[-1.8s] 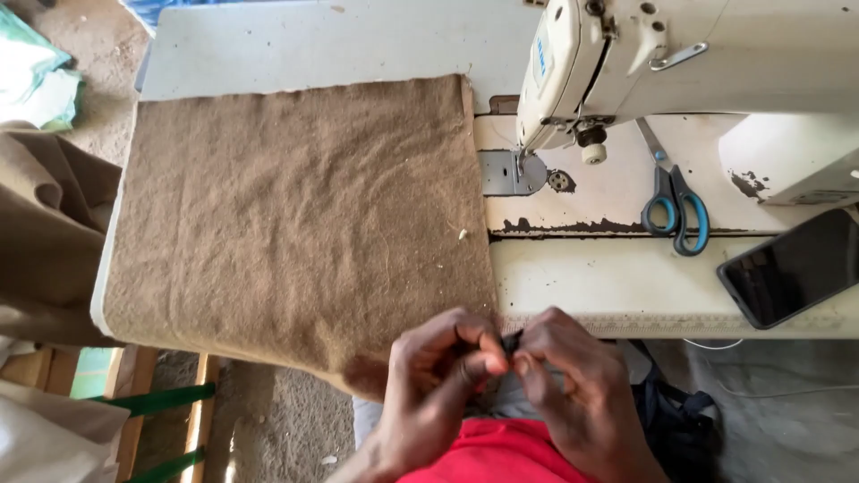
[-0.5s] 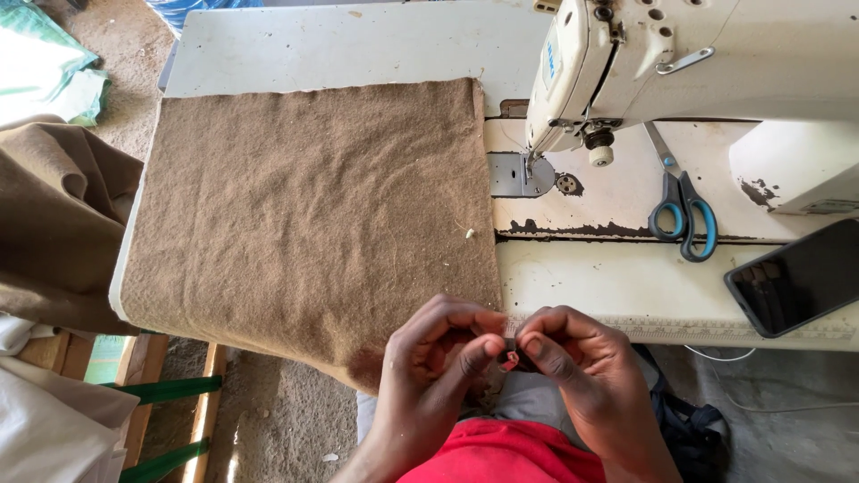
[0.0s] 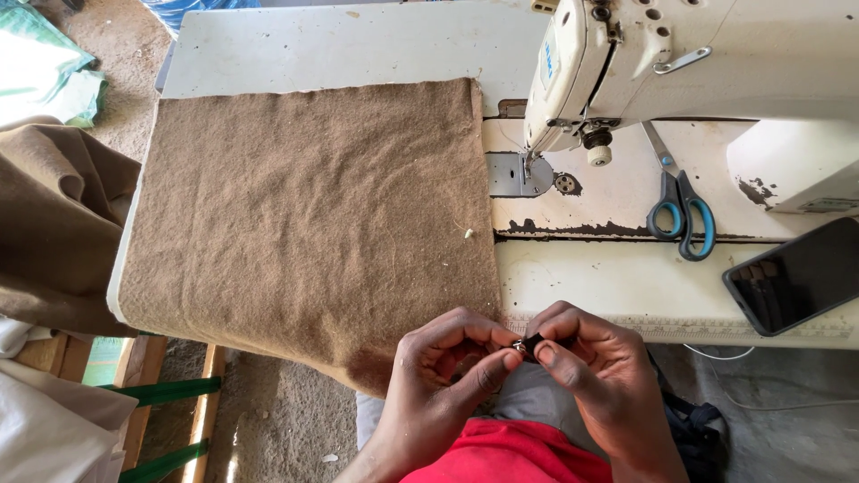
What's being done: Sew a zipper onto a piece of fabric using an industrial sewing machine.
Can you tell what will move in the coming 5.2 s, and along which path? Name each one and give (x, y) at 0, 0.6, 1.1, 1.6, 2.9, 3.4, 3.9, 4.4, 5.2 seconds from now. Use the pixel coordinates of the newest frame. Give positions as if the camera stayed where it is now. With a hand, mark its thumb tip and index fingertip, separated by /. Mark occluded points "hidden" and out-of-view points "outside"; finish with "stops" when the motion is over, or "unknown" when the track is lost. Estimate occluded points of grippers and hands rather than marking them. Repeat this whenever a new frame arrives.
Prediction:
black zipper tape: (532, 347) (532, 347) (528, 348) (538, 346) (516, 341) (507, 353) (516, 349) (528, 370) (522, 383)
small metal zipper slider: (518, 347) (520, 357) (517, 358) (514, 372) (508, 352) (495, 362) (501, 366) (514, 368) (514, 396)
left hand: (517, 356)/(516, 345) (515, 358)/(519, 352) (508, 355)/(513, 349) (523, 348)/(516, 361) (478, 338)/(494, 336) (489, 331)/(490, 357) (498, 352)/(504, 349) (515, 370)/(514, 369) (520, 380)/(516, 381)
right hand: (543, 348)/(541, 353) (537, 353)/(541, 358) (533, 358)/(537, 355) (536, 354)/(564, 337) (516, 363)/(516, 375) (503, 372)/(506, 389) (524, 368)/(526, 364) (539, 352)/(533, 366) (533, 356)/(530, 380)

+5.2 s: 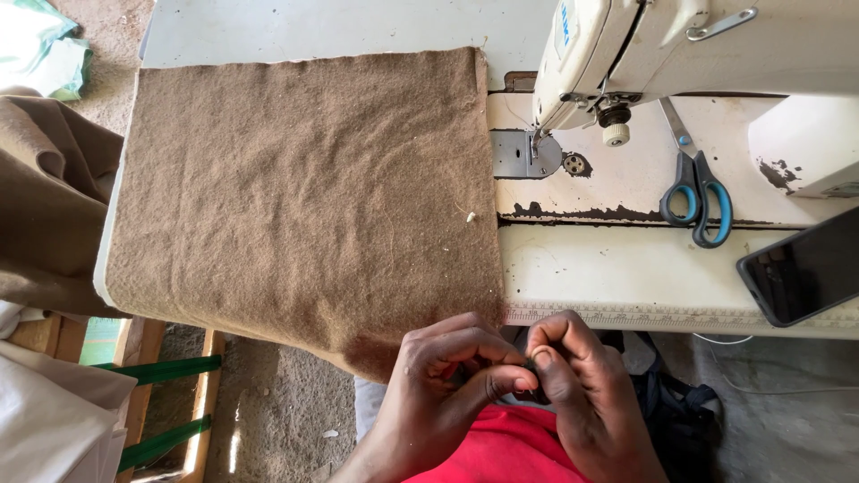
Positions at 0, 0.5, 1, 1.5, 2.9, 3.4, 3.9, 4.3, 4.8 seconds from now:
black zipper tape: (532, 376) (517, 363) (521, 356) (521, 355) (525, 366) (520, 356) (514, 351) (507, 379) (533, 353)
small metal zipper slider: (523, 390) (517, 363) (515, 380) hidden (512, 373) (508, 376) (504, 379) (500, 380) (515, 354)
left hand: (530, 374)/(526, 375) (492, 326)/(519, 363) (520, 359)/(513, 360) (525, 339)/(517, 354) (512, 363)/(508, 377) (518, 352)/(508, 369) (506, 346)/(498, 360) (508, 362)/(499, 376) (493, 388)/(495, 364)
right hand: (543, 347)/(539, 371) (537, 356)/(533, 355) (532, 350)/(518, 344) (516, 368)/(532, 390) (532, 381)/(546, 414) (506, 380)/(516, 394) (517, 367)/(519, 386) (513, 376)/(525, 397) (532, 374)/(535, 402)

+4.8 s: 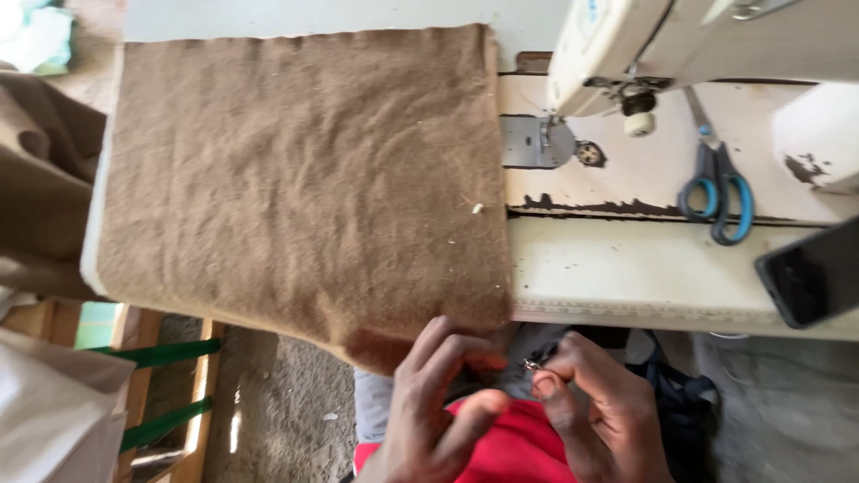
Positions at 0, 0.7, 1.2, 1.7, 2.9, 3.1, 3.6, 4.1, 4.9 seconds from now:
black zipper tape: (544, 356) (591, 360) (564, 335) (554, 325) (574, 357) (573, 361) (572, 354) (574, 365) (548, 375)
small metal zipper slider: (532, 365) (587, 370) (776, 187) hidden hidden hidden (644, 150) stops
scissors with grey and blue handles: (710, 165) (710, 165) (710, 165) (724, 160) (583, 382) (577, 384) (586, 410) (572, 398) (555, 409)
left hand: (504, 396)/(504, 367) (562, 383)/(579, 357) (558, 346)/(555, 346) (542, 335)/(545, 335) (537, 370)/(546, 364) (535, 375)/(542, 372) (556, 373)/(535, 376) (566, 391)/(547, 382) (546, 395)/(530, 388)
right hand: (544, 378)/(544, 406) (581, 387)/(562, 416) (702, 197)/(683, 211) (716, 195)/(743, 180) (590, 470)/(588, 365) (576, 466)/(583, 391) (592, 453)/(540, 397) outside/(556, 398) (559, 477)/(538, 402)

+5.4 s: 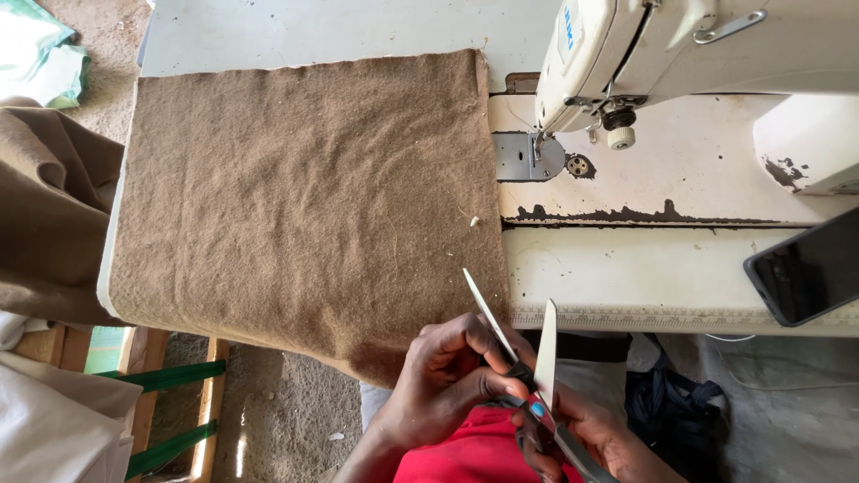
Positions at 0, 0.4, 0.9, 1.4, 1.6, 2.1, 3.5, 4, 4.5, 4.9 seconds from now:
black zipper tape: (521, 376) (518, 383) (522, 387) (532, 396) (526, 394) (550, 357) (534, 359) (528, 354) (518, 343) (523, 348)
small metal zipper slider: (592, 136) (592, 136) (592, 136) (592, 136) (592, 136) (592, 136) (592, 136) (542, 155) (565, 265) (550, 319)
scissors with grey and blue handles: (538, 409) (534, 417) (536, 415) (538, 412) (538, 412) (665, 290) (666, 176) stops
left hand: (522, 383)/(494, 375) (507, 383)/(496, 389) (511, 384)/(498, 393) (520, 388)/(508, 399) (522, 397)/(503, 399) (529, 367)/(513, 365) (523, 352)/(514, 344) (523, 346)/(509, 343) stops
right hand: (530, 392)/(513, 427) (539, 464)/(505, 412) (529, 437)/(509, 439) (524, 407)/(506, 422) (531, 419)/(527, 432) (631, 359)/(697, 293) (539, 350)/(539, 357) (538, 175)/(544, 144) (567, 267)/(577, 256) (557, 313)/(557, 297)

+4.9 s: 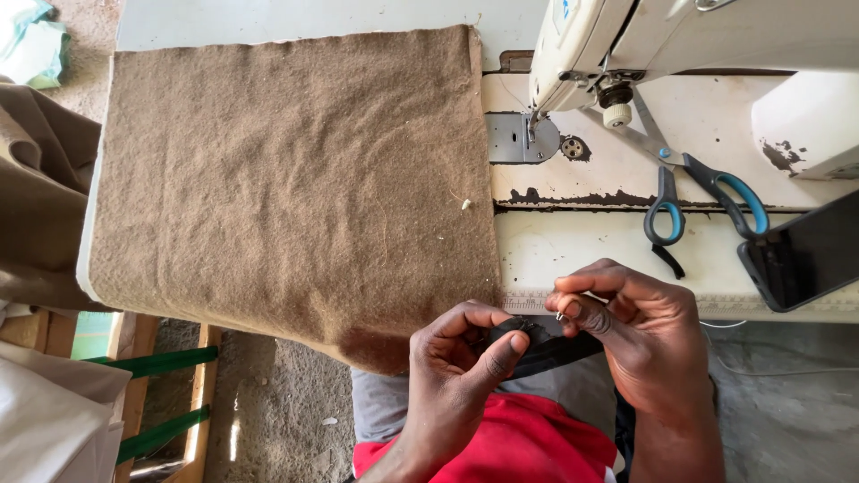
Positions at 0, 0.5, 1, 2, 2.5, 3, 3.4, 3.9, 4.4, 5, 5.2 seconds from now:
black zipper tape: (526, 341) (529, 343) (526, 340) (534, 348) (536, 366) (527, 344) (525, 351) (536, 340) (524, 347) (537, 362) (539, 365)
small metal zipper slider: (560, 315) (534, 321) (532, 333) (543, 343) (531, 358) (530, 340) (527, 340) (512, 328) (499, 337) (506, 351) (509, 354)
left hand: (521, 337)/(513, 333) (523, 342)/(515, 333) (515, 337)/(511, 321) (540, 354)/(534, 345) (546, 370)/(540, 363) (539, 352)/(536, 335) (530, 347)/(526, 336) (511, 335)/(512, 330) (512, 344)/(512, 334) (518, 355)/(520, 354) (522, 360)/(518, 366)
right hand: (562, 305)/(562, 289) (564, 325)/(556, 312) (545, 342)/(540, 313) (566, 348)/(612, 312) (569, 365)/(607, 332) (551, 348)/(608, 336) (549, 358)/(569, 347) (530, 339)/(528, 331) (539, 351)/(535, 344) (541, 356)/(545, 370) (539, 365)/(548, 371)

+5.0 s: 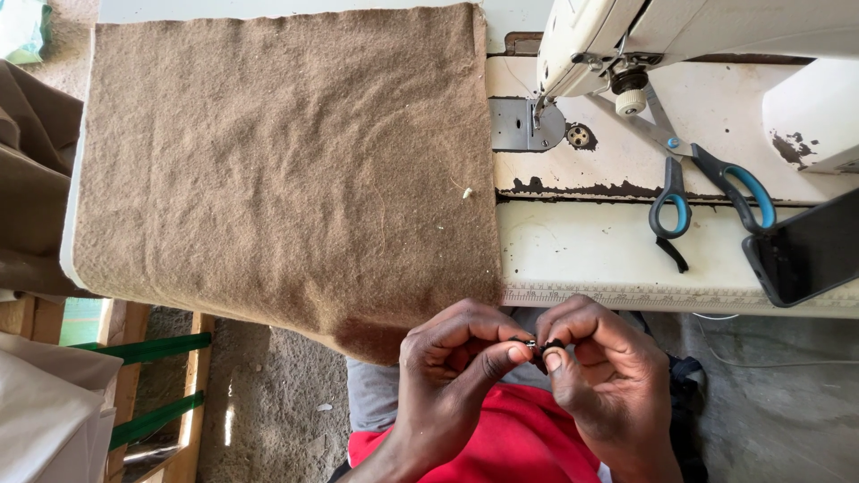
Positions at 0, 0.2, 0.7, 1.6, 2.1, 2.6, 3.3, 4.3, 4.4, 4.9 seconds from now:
black zipper tape: (545, 353) (547, 356) (540, 360) (548, 356) (548, 369) (536, 368) (544, 367) (560, 365) (573, 341) (542, 353)
small metal zipper slider: (532, 345) (535, 350) (531, 361) (537, 353) (543, 374) (523, 390) (527, 384) hidden hidden hidden
left hand: (527, 346)/(527, 345) (530, 351)/(525, 357) (529, 365)/(523, 371) (528, 358)/(526, 350) (536, 374)/(534, 376) (529, 375)/(515, 374) (536, 353)/(533, 368) (541, 338)/(537, 346) (553, 357)/(543, 362) (478, 321)/(476, 326)
right hand: (548, 347)/(552, 360) (547, 356)/(555, 361) (538, 365)/(552, 376) (555, 364)/(586, 342) (563, 374)/(627, 354) (551, 378)/(613, 357) (555, 367)/(626, 352) (544, 352)/(562, 386) (547, 371)/(561, 405) (591, 336)/(622, 380)

